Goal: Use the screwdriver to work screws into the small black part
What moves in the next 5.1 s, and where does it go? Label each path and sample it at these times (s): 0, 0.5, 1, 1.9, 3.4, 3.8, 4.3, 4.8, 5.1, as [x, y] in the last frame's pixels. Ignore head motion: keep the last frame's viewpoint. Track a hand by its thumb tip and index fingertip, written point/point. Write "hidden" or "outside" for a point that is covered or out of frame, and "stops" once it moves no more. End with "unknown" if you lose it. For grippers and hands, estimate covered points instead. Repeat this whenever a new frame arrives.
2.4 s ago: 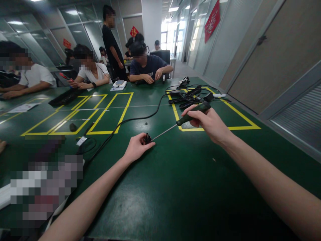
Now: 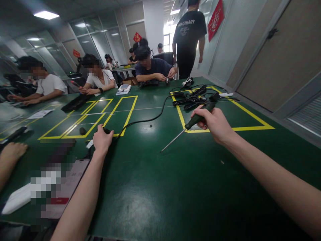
small black part: [106, 131] [107, 132] [106, 132] [156, 145] stops
left hand: [112, 130]/[103, 126] [115, 135]/[106, 129] [112, 132]/[106, 130] [163, 150]/[159, 145] [160, 148]/[159, 147] [164, 151]/[159, 146] [161, 150]/[160, 148] stops
right hand: [191, 111]/[194, 116] [191, 110]/[195, 116] [192, 110]/[195, 115] [198, 109]/[198, 113] [194, 111]/[194, 115] [197, 110]/[197, 116] [195, 112]/[195, 116] [194, 111]/[195, 116] [188, 111]/[195, 114]

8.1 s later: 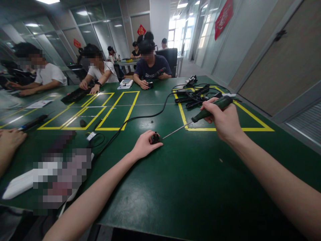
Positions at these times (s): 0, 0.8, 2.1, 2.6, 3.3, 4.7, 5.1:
green-handled screwdriver: [198, 117] [193, 117] [193, 119] [192, 119] [193, 120] [193, 120] [191, 117]
right hand: [198, 102]/[203, 111] [191, 106]/[200, 107] [197, 111]/[198, 111] [194, 113]/[198, 112] [192, 108]/[196, 115] [193, 105]/[195, 114] [193, 113]/[193, 113]

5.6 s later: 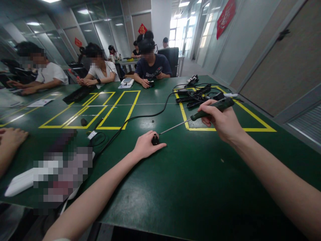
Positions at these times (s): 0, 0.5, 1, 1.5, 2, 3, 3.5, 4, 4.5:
right hand: [198, 109]/[201, 113] [199, 109]/[200, 113] [195, 110]/[196, 114] [192, 109]/[197, 114] [191, 107]/[197, 112] [195, 104]/[200, 109] [197, 104]/[203, 110] [198, 108]/[203, 110] [199, 108]/[204, 109]

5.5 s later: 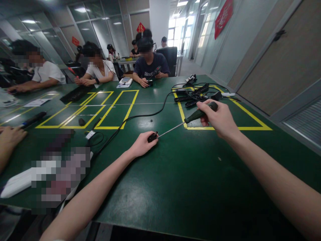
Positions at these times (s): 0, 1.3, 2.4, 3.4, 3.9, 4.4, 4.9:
green-handled screwdriver: [190, 118] [191, 119] [190, 117] [196, 112] [201, 114] stops
small black part: [152, 137] [152, 136] [151, 136] [150, 135] [150, 136] [117, 121] [106, 123]
left hand: [157, 140]/[158, 140] [158, 140]/[157, 140] [157, 138]/[157, 139] [157, 139]/[158, 137] [159, 140]/[156, 136] [126, 119]/[119, 119] [113, 123]/[107, 122]
right hand: [192, 103]/[200, 110] [199, 104]/[202, 110] [200, 107]/[200, 110] [210, 103]/[210, 105] [215, 100]/[216, 104] [213, 101]/[214, 106] unknown

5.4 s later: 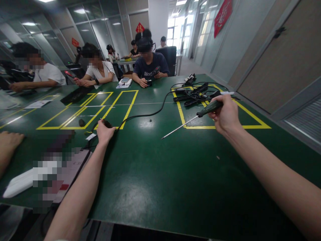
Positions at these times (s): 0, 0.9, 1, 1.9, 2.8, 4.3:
small black part: [107, 125] [153, 139] [154, 139] [156, 140] stops
left hand: [115, 127]/[105, 121] [159, 145]/[158, 140] [159, 146]/[159, 140] [161, 146]/[164, 142] [163, 146]/[164, 140] [163, 145]/[159, 143]
right hand: [213, 97]/[215, 103] [211, 95]/[214, 104] [209, 98]/[212, 105] [208, 99]/[209, 106] stops

